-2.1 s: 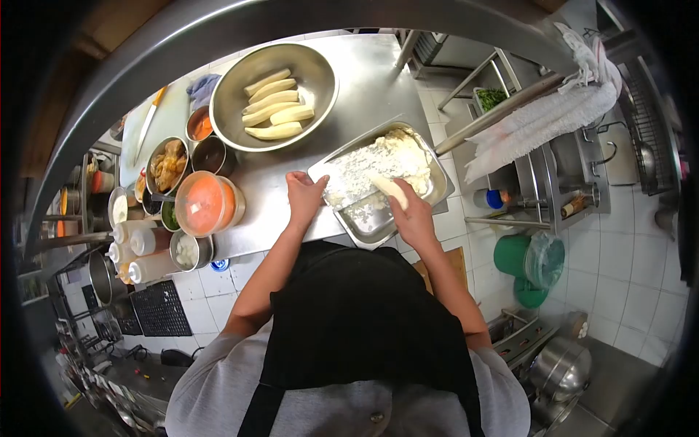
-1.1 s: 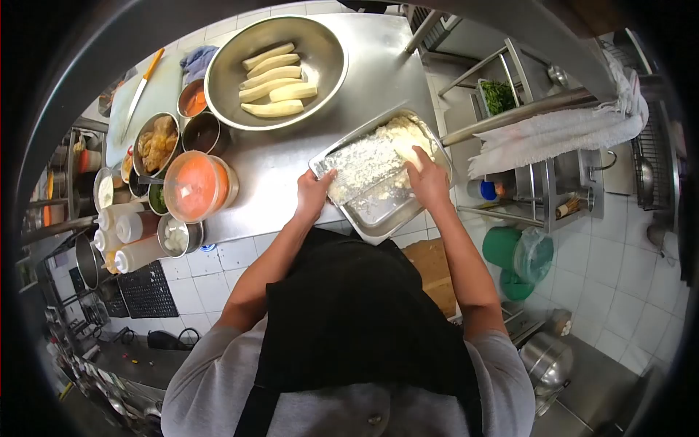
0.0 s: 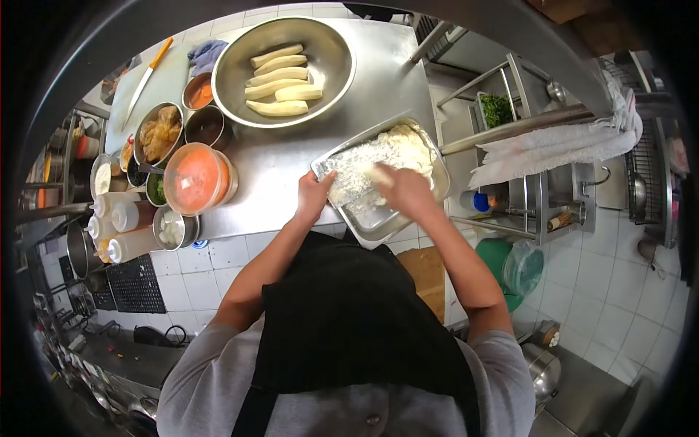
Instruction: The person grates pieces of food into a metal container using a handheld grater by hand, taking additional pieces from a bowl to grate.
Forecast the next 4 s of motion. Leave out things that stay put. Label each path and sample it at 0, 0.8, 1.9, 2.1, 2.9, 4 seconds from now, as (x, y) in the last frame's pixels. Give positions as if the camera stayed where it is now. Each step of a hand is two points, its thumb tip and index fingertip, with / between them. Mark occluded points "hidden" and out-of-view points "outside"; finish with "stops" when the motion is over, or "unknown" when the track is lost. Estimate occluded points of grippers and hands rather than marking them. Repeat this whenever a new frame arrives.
peeled banana piece: (380, 176) (364, 175) (407, 153) (358, 178) (404, 161) (395, 159)
right hand: (381, 183)/(379, 162) (373, 182)/(367, 164) (399, 160)/(402, 144) (362, 187)/(360, 165) (393, 171)/(397, 153) (389, 163)/(394, 147)

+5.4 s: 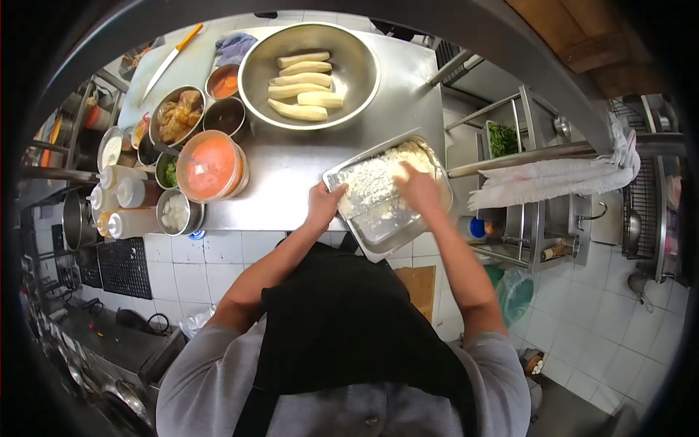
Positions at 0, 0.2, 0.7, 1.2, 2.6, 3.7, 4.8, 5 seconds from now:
peeled banana piece: (400, 172) (382, 179) (395, 174) (381, 190) (389, 186) (391, 200) (382, 228) (415, 200)
flat metal grater: (372, 179) (367, 183) (369, 183) (368, 187) (372, 192) (373, 202) (384, 210) (386, 210)
rectangular metal pan: (389, 193) (388, 193) (389, 194) (389, 195) (397, 195) (394, 203) (406, 211) (406, 211)
left hand: (346, 183)/(345, 182) (345, 182)/(345, 182) (348, 181)/(346, 180) (344, 183)/(344, 182) (349, 190)/(349, 191) (352, 221)/(348, 221) (369, 223)/(358, 218) (367, 223)/(356, 217)
right hand: (394, 177)/(400, 160) (380, 186)/(384, 169) (392, 179)/(401, 165) (379, 195)/(386, 178) (383, 189)/(393, 176) (386, 200)/(401, 194) (379, 228)/(394, 219) (406, 202)/(418, 200)

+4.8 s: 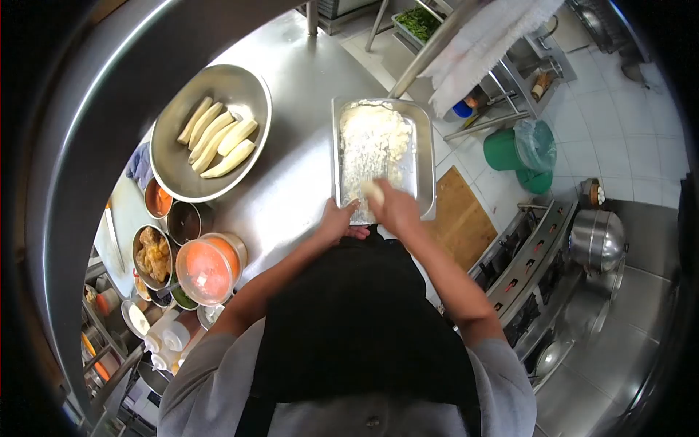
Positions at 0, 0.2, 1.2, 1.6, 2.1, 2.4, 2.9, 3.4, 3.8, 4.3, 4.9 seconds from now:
peeled banana piece: (374, 192) (381, 145) (373, 185) (360, 166) (364, 162) (371, 165) (401, 184) (407, 189) (404, 181) (412, 174) (408, 154)
flat metal grater: (364, 174) (365, 174) (366, 166) (341, 183) (344, 179) (346, 178) (351, 175) (345, 180) (353, 170) (349, 185) (347, 178)
rectangular metal pan: (382, 160) (382, 159) (383, 156) (360, 167) (361, 164) (360, 164) (363, 166) (364, 168) (365, 163) (363, 169) (358, 168)
left hand: (360, 196)/(349, 198) (358, 198)/(346, 199) (350, 190)/(348, 191) (329, 206)/(329, 210) (333, 206)/(330, 210) (336, 203)/(321, 198) (331, 197)/(323, 194) (316, 191)/(316, 191) (321, 170)/(314, 173) (321, 196)/(316, 203) (324, 192)/(323, 197)
right hand: (370, 195)/(378, 176) (375, 154)/(384, 143) (368, 187)/(375, 171) (355, 170)/(363, 155) (357, 166)/(366, 150) (364, 167)/(374, 151) (398, 187)/(407, 173) (402, 195)/(416, 178) (398, 188)/(413, 172) (408, 184)/(417, 165) (406, 165)/(413, 146)

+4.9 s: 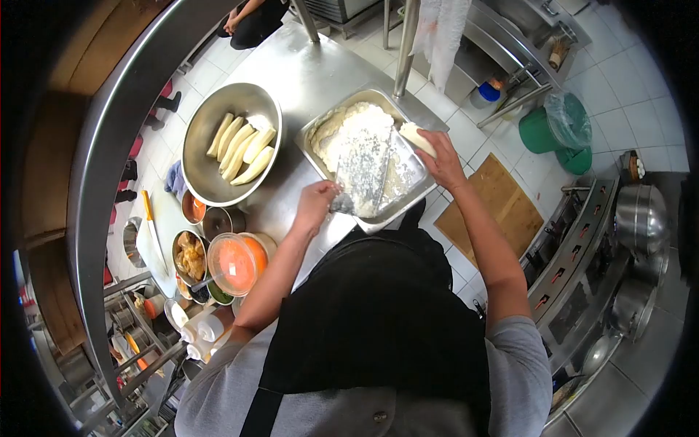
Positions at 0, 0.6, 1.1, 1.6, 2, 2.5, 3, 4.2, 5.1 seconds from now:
peeled banana piece: (417, 138) (409, 139) (377, 158) (371, 157) (365, 143) (359, 177) (367, 137) (367, 122) (406, 161)
flat metal grater: (362, 169) (368, 166) (367, 166) (370, 161) (356, 155) (362, 152) (360, 162) (360, 161) (354, 159)
rectangular metal pan: (369, 158) (361, 160) (364, 158) (365, 154) (361, 148) (362, 152) (362, 155) (359, 163) (353, 158)
left hand: (340, 186)/(341, 191) (345, 188)/(343, 193) (355, 185)/(353, 185) (358, 188)/(357, 185) (354, 180)/(353, 177) (349, 186)/(347, 180) (350, 188)/(346, 181) (344, 196)/(343, 188) (333, 193)/(330, 187)
right hand: (418, 150)/(421, 129) (411, 149)/(412, 128) (374, 161)/(378, 141) (367, 162)/(373, 144) (357, 147)/(368, 135) (352, 179)/(358, 162) (358, 141)/(367, 127) (359, 127)/(369, 114) (403, 167)/(411, 148)

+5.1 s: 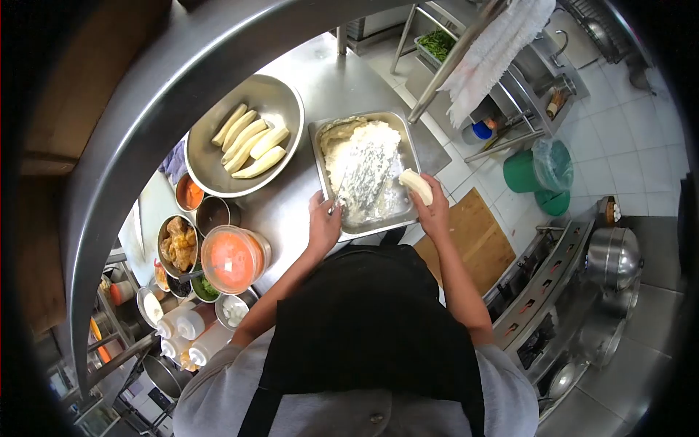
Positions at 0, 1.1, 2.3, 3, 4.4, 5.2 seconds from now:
peeled banana piece: (416, 185) (389, 202) (359, 210) (379, 165) (369, 182) (372, 168)
flat metal grater: (365, 175) (348, 203) (359, 199) (360, 201) (359, 198) (358, 194)
left hand: (340, 203)/(337, 198) (311, 219)/(300, 217) (341, 216)/(337, 213) (338, 216)/(335, 211) (334, 207)/(333, 205) (335, 207)/(332, 207)
right hand: (413, 190)/(422, 174) (386, 205)/(397, 189) (354, 210)/(358, 187) (370, 173)/(380, 161) (363, 187)/(370, 164) (364, 175)/(375, 161)

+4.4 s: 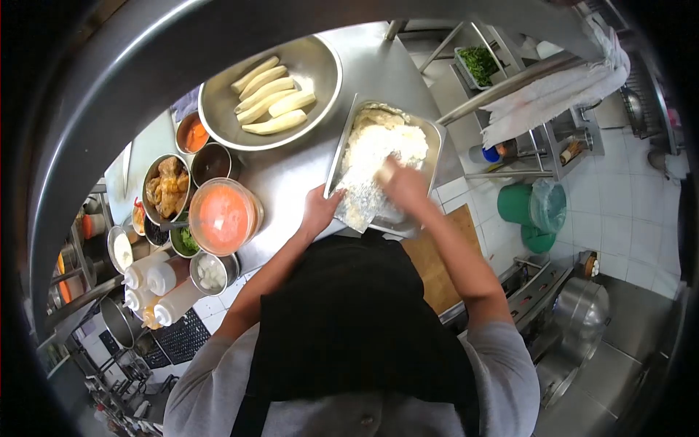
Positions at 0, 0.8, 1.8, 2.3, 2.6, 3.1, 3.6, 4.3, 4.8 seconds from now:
peeled banana piece: (384, 173) (392, 159) (407, 146) (365, 195) (379, 180) (370, 200) (364, 190) (431, 171) (427, 198)
flat metal grater: (370, 186) (370, 182) (371, 185) (375, 180) (381, 172) (383, 170) (382, 166) (387, 169) (391, 181)
rectangular metal pan: (386, 165) (386, 166) (387, 170) (391, 172) (398, 168) (397, 166) (395, 166) (402, 172) (407, 172)
left hand: (343, 188)/(341, 186) (343, 188)/(339, 187) (342, 189)/(340, 188) (343, 176)/(340, 177) (352, 166)/(347, 168) (354, 162)/(345, 169) (351, 156)/(348, 163) (349, 168)/(337, 162) (348, 181)/(339, 190)
right hand: (378, 176)/(390, 155) (383, 165)/(396, 154) (395, 149)/(409, 131) (365, 196)/(372, 176) (375, 185)/(386, 167) (362, 203)/(372, 188) (363, 196)/(365, 176) (424, 175)/(433, 160) (425, 203)/(433, 186)

